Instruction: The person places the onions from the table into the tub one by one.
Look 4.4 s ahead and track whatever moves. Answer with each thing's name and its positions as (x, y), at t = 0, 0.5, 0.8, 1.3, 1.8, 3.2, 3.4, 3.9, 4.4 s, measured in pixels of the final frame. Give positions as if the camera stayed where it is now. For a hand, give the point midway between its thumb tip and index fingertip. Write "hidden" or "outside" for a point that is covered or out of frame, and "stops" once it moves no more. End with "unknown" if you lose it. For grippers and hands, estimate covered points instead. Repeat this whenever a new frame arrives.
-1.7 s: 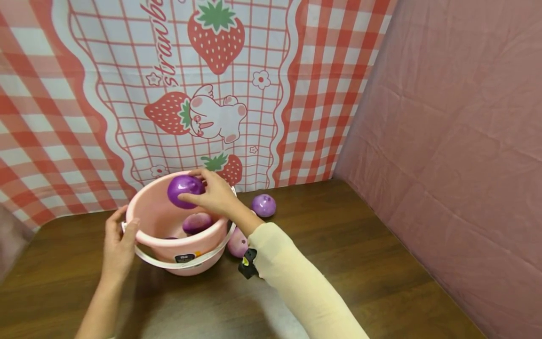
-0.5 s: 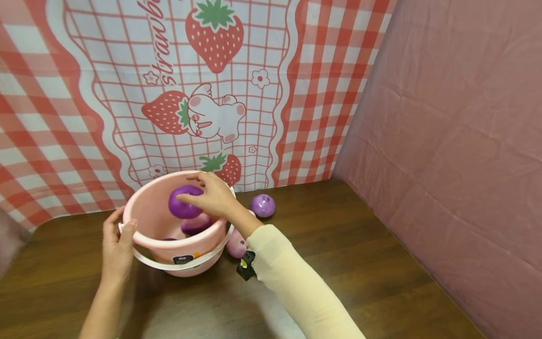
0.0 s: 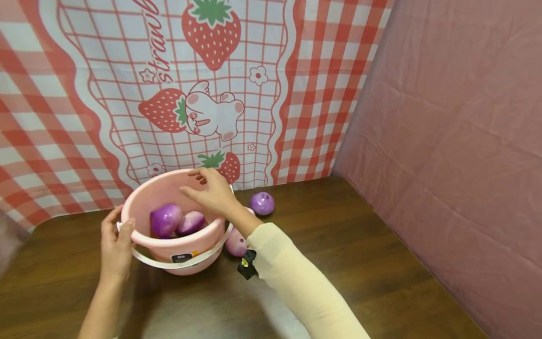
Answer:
right hand: (191, 181) (212, 169) (228, 168) (250, 178) (265, 189) (269, 200) stops

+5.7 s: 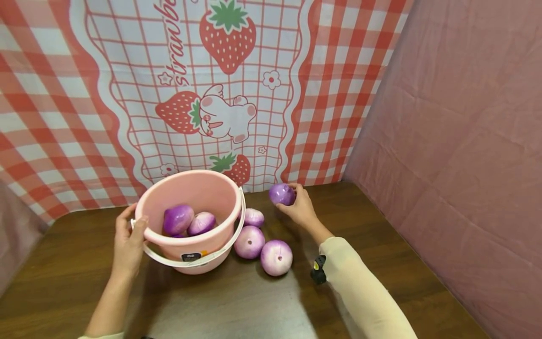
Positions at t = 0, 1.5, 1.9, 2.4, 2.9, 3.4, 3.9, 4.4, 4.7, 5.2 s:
light purple onion: (282, 195) (279, 183) (277, 181) (274, 178) (268, 176) (265, 175) (260, 173) (254, 170) (251, 169) (244, 170)
right hand: (288, 195) (288, 185) (285, 182) (283, 179) (277, 178) (274, 177) (268, 175) (264, 171) (261, 171) (253, 171)

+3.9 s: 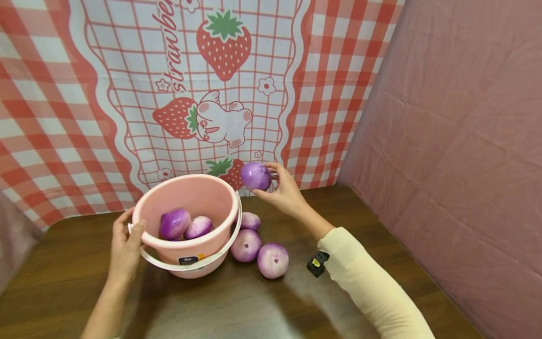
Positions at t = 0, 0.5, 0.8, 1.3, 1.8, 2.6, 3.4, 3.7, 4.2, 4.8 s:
light purple onion: (256, 176) (251, 173) (248, 173) (240, 174) (232, 174) (221, 177) (213, 179) (208, 181) (201, 182) (192, 182)
right hand: (264, 178) (260, 175) (257, 174) (249, 174) (242, 176) (231, 179) (223, 181) (218, 182) (211, 182) (202, 183)

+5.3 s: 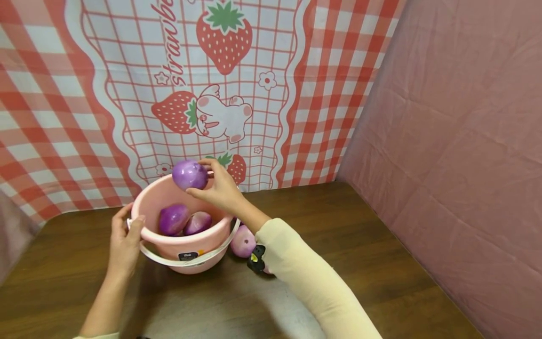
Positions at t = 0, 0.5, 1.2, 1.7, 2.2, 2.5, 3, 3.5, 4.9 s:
light purple onion: (190, 176) (190, 179) (191, 180) (192, 181) (214, 215) stops
right hand: (200, 176) (200, 179) (201, 179) (201, 179) (201, 179) (202, 177) (207, 172) (217, 171) (246, 184)

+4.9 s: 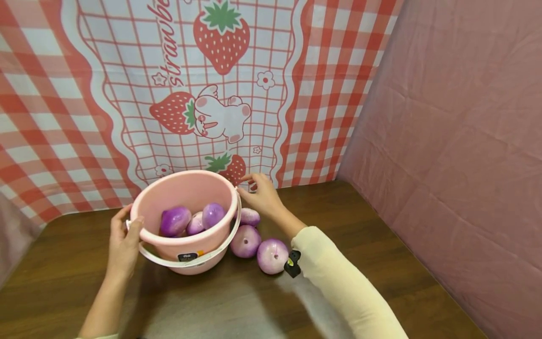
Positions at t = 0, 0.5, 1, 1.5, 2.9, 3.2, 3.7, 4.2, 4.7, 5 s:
purple and white onion: (249, 218) (249, 218) (249, 218) (249, 216) (252, 208) (255, 204) (258, 196) (260, 187) (258, 179) (256, 176)
right hand: (246, 185) (251, 191) (253, 205) (254, 211) (256, 203) (260, 200) (264, 191) (266, 183) (264, 175) (263, 172)

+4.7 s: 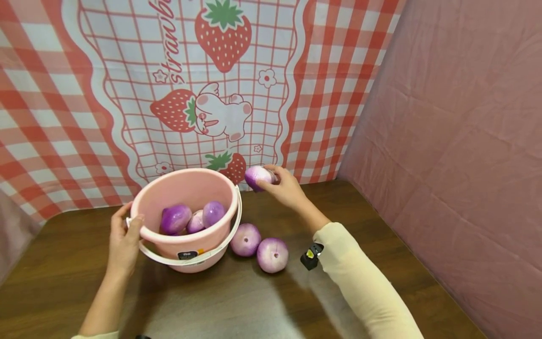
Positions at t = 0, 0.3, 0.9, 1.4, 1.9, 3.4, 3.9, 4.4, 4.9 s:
purple and white onion: (259, 178) (257, 175) (255, 172) (249, 171) (242, 170) (223, 174) (218, 176) (212, 177) (204, 179)
right hand: (265, 174) (264, 170) (261, 168) (256, 166) (250, 165) (231, 169) (225, 171) (219, 173) (211, 175)

